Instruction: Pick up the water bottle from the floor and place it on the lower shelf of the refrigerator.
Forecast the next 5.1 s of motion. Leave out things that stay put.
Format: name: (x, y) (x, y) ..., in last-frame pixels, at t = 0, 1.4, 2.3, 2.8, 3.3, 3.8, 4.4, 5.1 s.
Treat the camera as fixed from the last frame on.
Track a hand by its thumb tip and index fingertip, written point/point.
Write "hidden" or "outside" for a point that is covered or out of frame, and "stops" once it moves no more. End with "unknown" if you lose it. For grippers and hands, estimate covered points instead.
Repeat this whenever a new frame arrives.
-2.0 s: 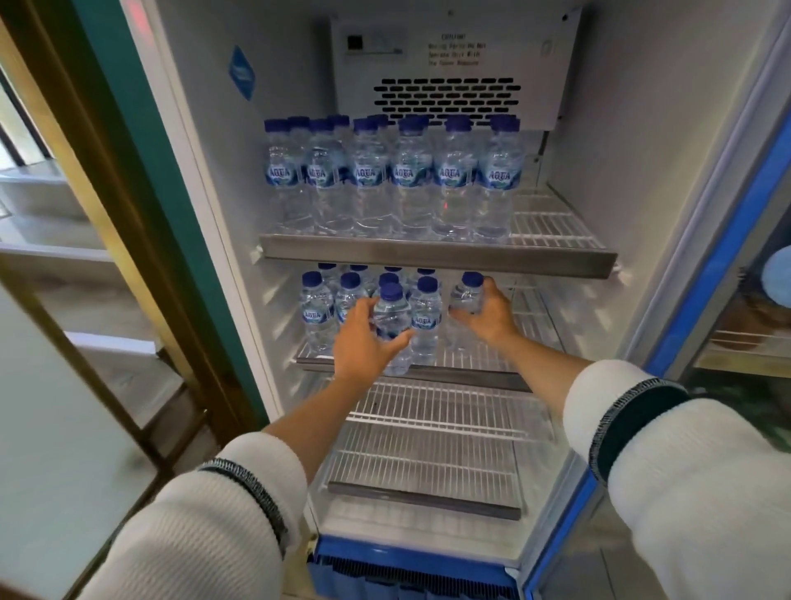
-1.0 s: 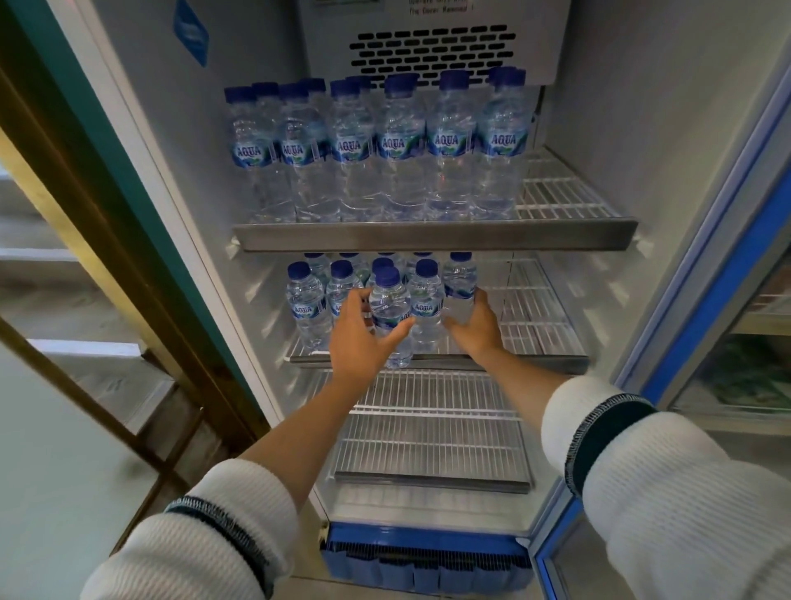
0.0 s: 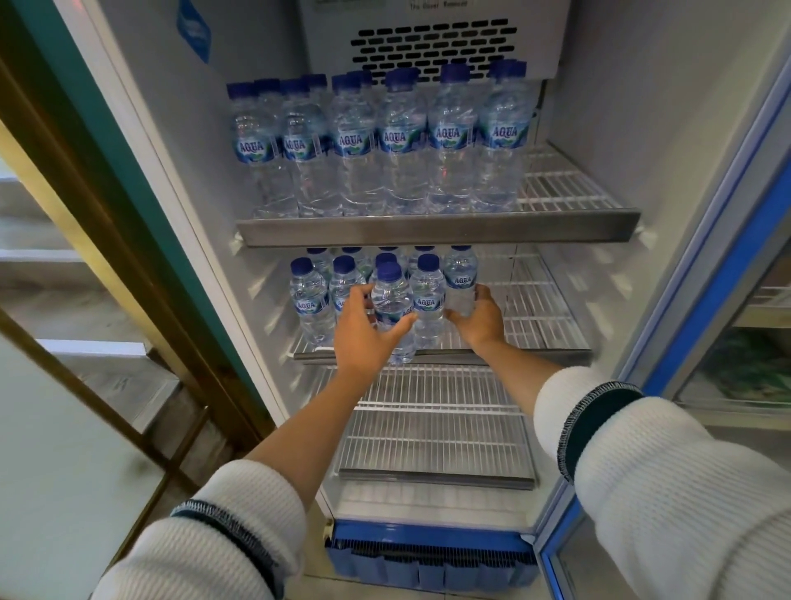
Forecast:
small water bottle with blue cap: (393, 310) (471, 300) (459, 298) stops
small water bottle with blue cap: (459, 283) (459, 255) stops
left hand: (415, 312)/(372, 287) (471, 326)/(452, 270) (424, 420)/(406, 340) (420, 414)/(395, 342) outside/(199, 556) outside outside outside
right hand: (443, 309)/(468, 291) (514, 344)/(533, 324) (448, 334)/(469, 316) (446, 358)/(483, 314) (312, 527)/(313, 458) outside outside outside

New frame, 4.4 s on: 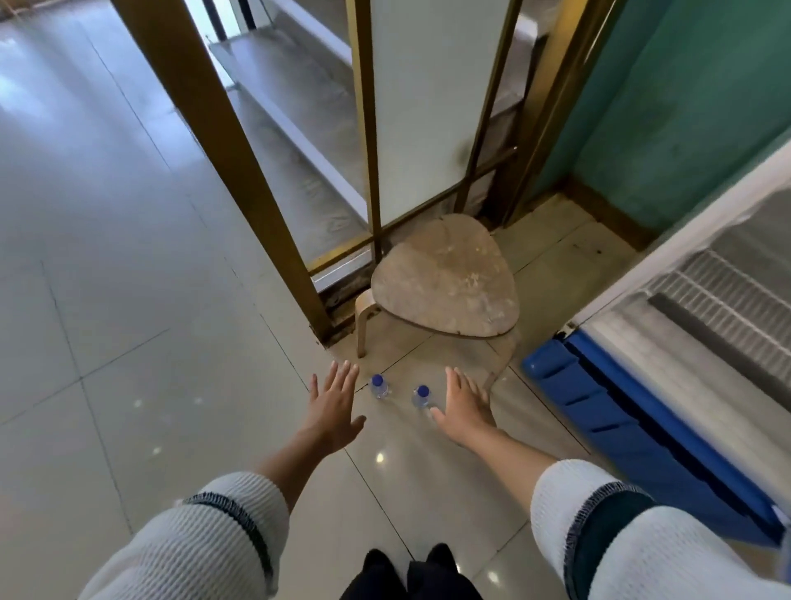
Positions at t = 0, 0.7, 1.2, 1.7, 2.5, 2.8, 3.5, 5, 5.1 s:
small water bottle with blue cap: (381, 388) (376, 388) (369, 407) (370, 363) (535, 131) outside outside outside outside
small water bottle with blue cap: (423, 398) (418, 394) (426, 402) (437, 386) outside hidden hidden hidden hidden
left hand: (367, 412)/(354, 358) (387, 396)/(370, 372) (384, 409)/(374, 394) (385, 380)/(369, 355) outside unknown
right hand: (433, 402)/(452, 361) (407, 403)/(423, 381) (422, 404)/(429, 391) (431, 383)/(455, 359) outside unknown

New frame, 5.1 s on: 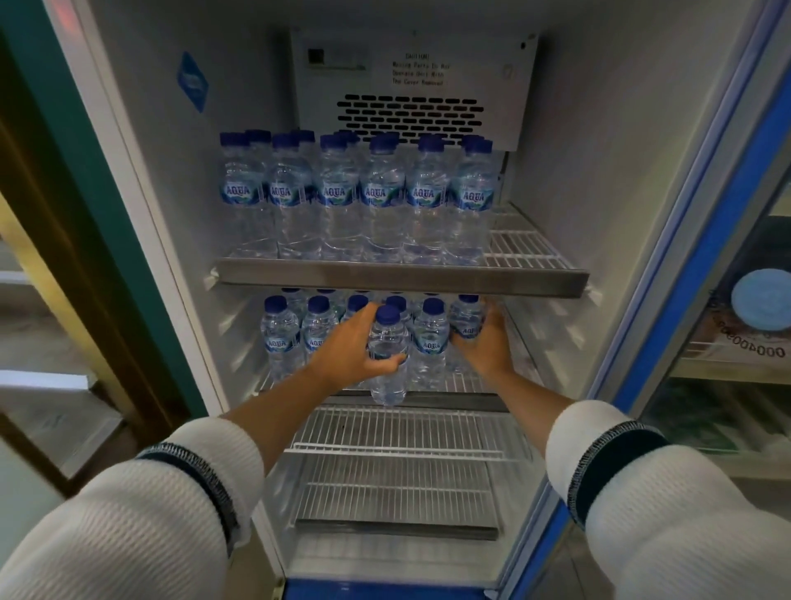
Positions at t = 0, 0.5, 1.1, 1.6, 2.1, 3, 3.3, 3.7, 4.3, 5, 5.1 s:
small water bottle with blue cap: (388, 355) (386, 356) (386, 357) (441, 358) (488, 348) (468, 346) stops
small water bottle with blue cap: (465, 328) (465, 326) (465, 328) (466, 304) stops
left hand: (403, 355)/(388, 309) (405, 359)/(389, 318) (403, 362)/(391, 325) (464, 359)/(446, 319) (506, 358)/(488, 314) (463, 404)/(464, 342) (393, 458)/(403, 383) (398, 478)/(398, 388) (408, 478)/(393, 385) (417, 485)/(397, 385) (419, 484)/(397, 385)
right hand: (439, 329)/(470, 305) (443, 345)/(468, 328) (442, 358)/(473, 331) (496, 390)/(499, 382) (489, 462)/(507, 380) (474, 463)/(508, 380) (479, 399)/(505, 379) (443, 367)/(479, 354) (455, 371)/(476, 348) (451, 376)/(474, 353) (443, 384)/(473, 349)

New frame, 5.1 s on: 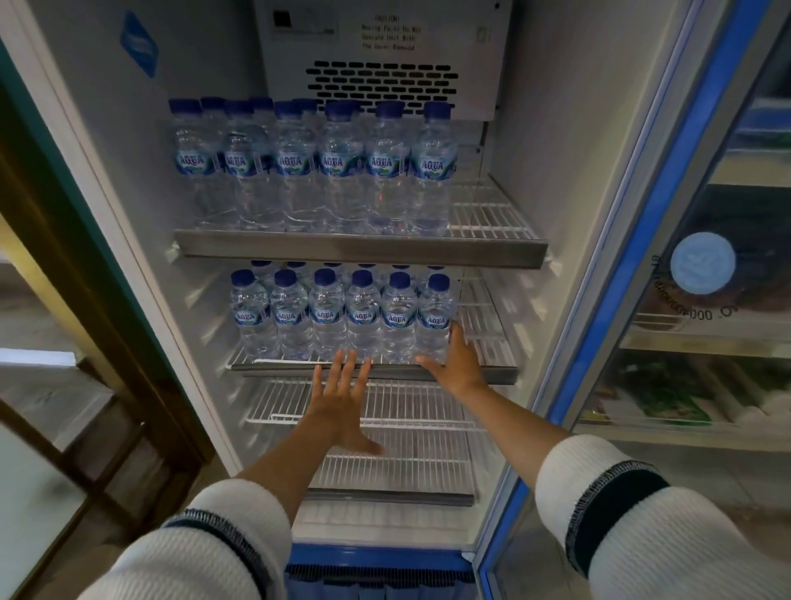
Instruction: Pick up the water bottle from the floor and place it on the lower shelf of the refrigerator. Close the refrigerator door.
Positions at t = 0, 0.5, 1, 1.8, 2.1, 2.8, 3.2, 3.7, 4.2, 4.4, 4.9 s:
blue-framed glass refrigerator door: (686, 346) (686, 346) (686, 346) (686, 346) (759, 499) (626, 531) (455, 496) (368, 417) (360, 333) (365, 299) (326, 287)
left hand: (384, 451)/(366, 357) (366, 439)/(343, 359) outside/(453, 495) unknown
right hand: (411, 355)/(443, 322) (460, 420)/(496, 364) outside/(637, 549) unknown

